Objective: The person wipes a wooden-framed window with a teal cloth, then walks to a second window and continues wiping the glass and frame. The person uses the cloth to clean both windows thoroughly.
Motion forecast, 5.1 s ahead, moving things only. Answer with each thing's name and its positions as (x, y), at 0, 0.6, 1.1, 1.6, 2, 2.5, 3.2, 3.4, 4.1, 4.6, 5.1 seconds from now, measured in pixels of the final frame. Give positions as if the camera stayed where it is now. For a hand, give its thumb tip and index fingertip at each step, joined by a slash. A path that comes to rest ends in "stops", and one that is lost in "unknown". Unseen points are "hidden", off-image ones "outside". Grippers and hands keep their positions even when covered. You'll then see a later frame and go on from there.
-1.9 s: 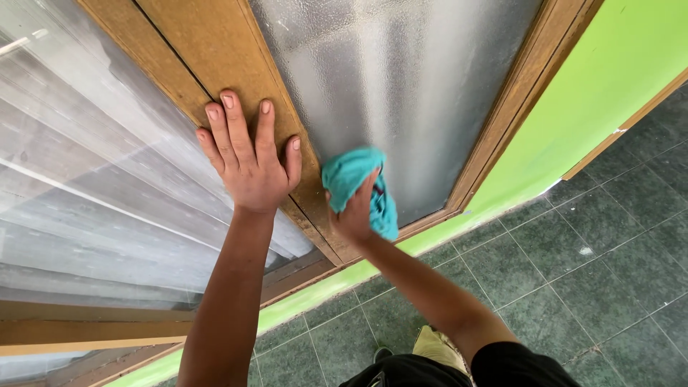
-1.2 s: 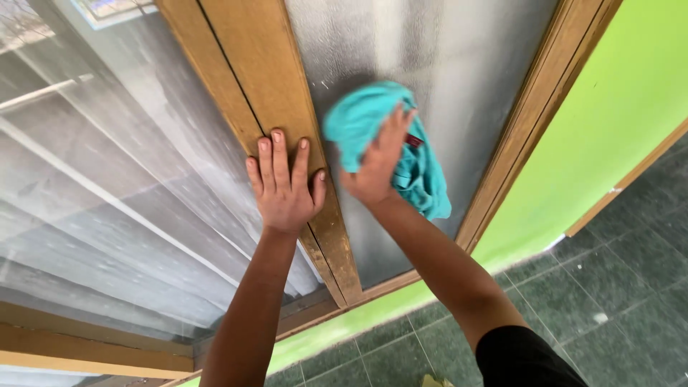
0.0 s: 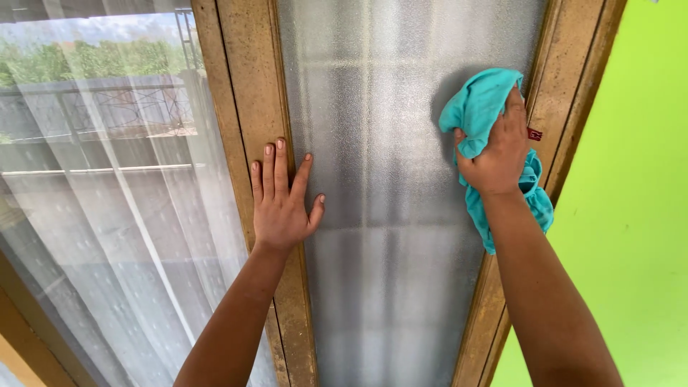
teal cloth: (495, 145) (347, 167) (489, 180) (367, 235) (477, 247) (342, 289) (432, 310) (357, 314) (450, 323) (374, 341) (444, 318)
left hand: (322, 192)/(309, 154) (323, 197)/(298, 156) (314, 225)/(292, 186) (305, 225)/(291, 187) (297, 258)/(276, 225) (294, 261)/(276, 223) (285, 261)/(268, 226) (283, 261)/(266, 227) (290, 259)/(272, 224) (298, 260)/(281, 225) (299, 263)/(283, 226)
right hand: (459, 127)/(498, 89) (310, 164)/(313, 138) (458, 161)/(490, 134) (333, 258)/(342, 223) (441, 245)/(469, 223) (313, 303)/(330, 280) (399, 301)/(449, 301) (329, 321)/(358, 300) (421, 312)/(452, 306) (364, 337)/(367, 334) (424, 301)/(468, 296)

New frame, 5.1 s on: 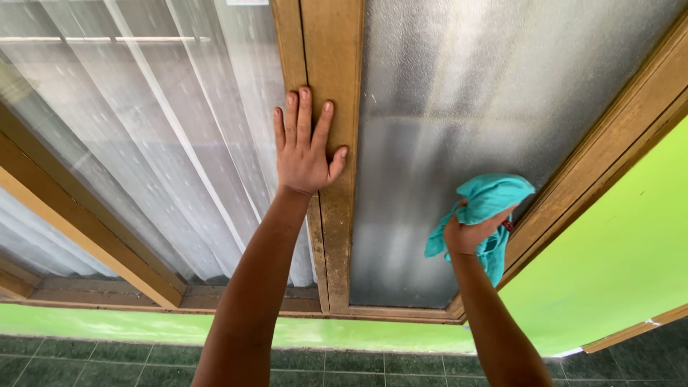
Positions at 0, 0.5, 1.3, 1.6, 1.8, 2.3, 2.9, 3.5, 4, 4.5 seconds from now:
teal cloth: (484, 217) (399, 162) (352, 283) (355, 298) (410, 295) (387, 312) (415, 312) (441, 283) (437, 259) (285, 314)
left hand: (347, 148)/(331, 103) (342, 155)/(329, 112) (317, 272)/(316, 227) (324, 272)/(322, 226) (332, 283)/(319, 242) (331, 305)/(336, 307) (324, 301)/(329, 309) (335, 296)/(349, 306) (324, 305)/(332, 310) (287, 319)/(273, 289)
right hand: (464, 200)/(517, 198) (370, 162)/(385, 137) (355, 268)/(362, 269) (375, 281)/(377, 291) (428, 283)/(432, 291) (399, 304)/(392, 311) (431, 301)/(429, 304) (475, 266)/(480, 267) (416, 225)/(423, 211) (284, 293)/(277, 298)

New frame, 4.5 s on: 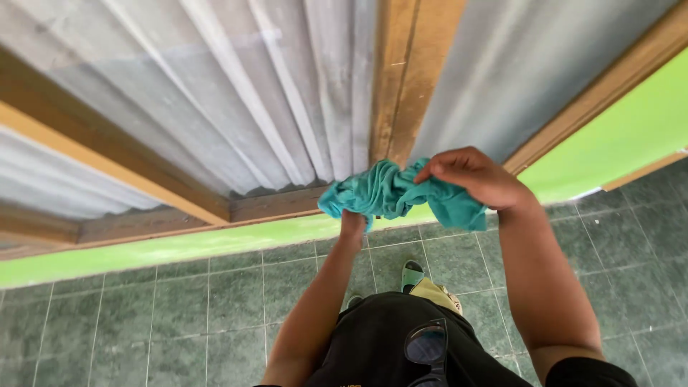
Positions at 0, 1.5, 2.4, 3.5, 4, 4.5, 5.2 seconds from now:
teal cloth: (398, 195) (188, 72) (179, 149) (211, 96) (224, 83) (242, 85) (262, 119)
left hand: (381, 202)/(355, 178) (231, 67)/(217, 29) (205, 148)/(189, 126) (252, 89)/(253, 55) (247, 71)/(251, 31) (253, 75)/(255, 28) (236, 110)/(238, 74)
right hand: (430, 168)/(416, 176) (378, 164)/(370, 155) (273, 184)/(272, 177) (311, 186)/(311, 176) (322, 176)/(319, 165) (333, 181)/(331, 174) (323, 128)/(328, 121)

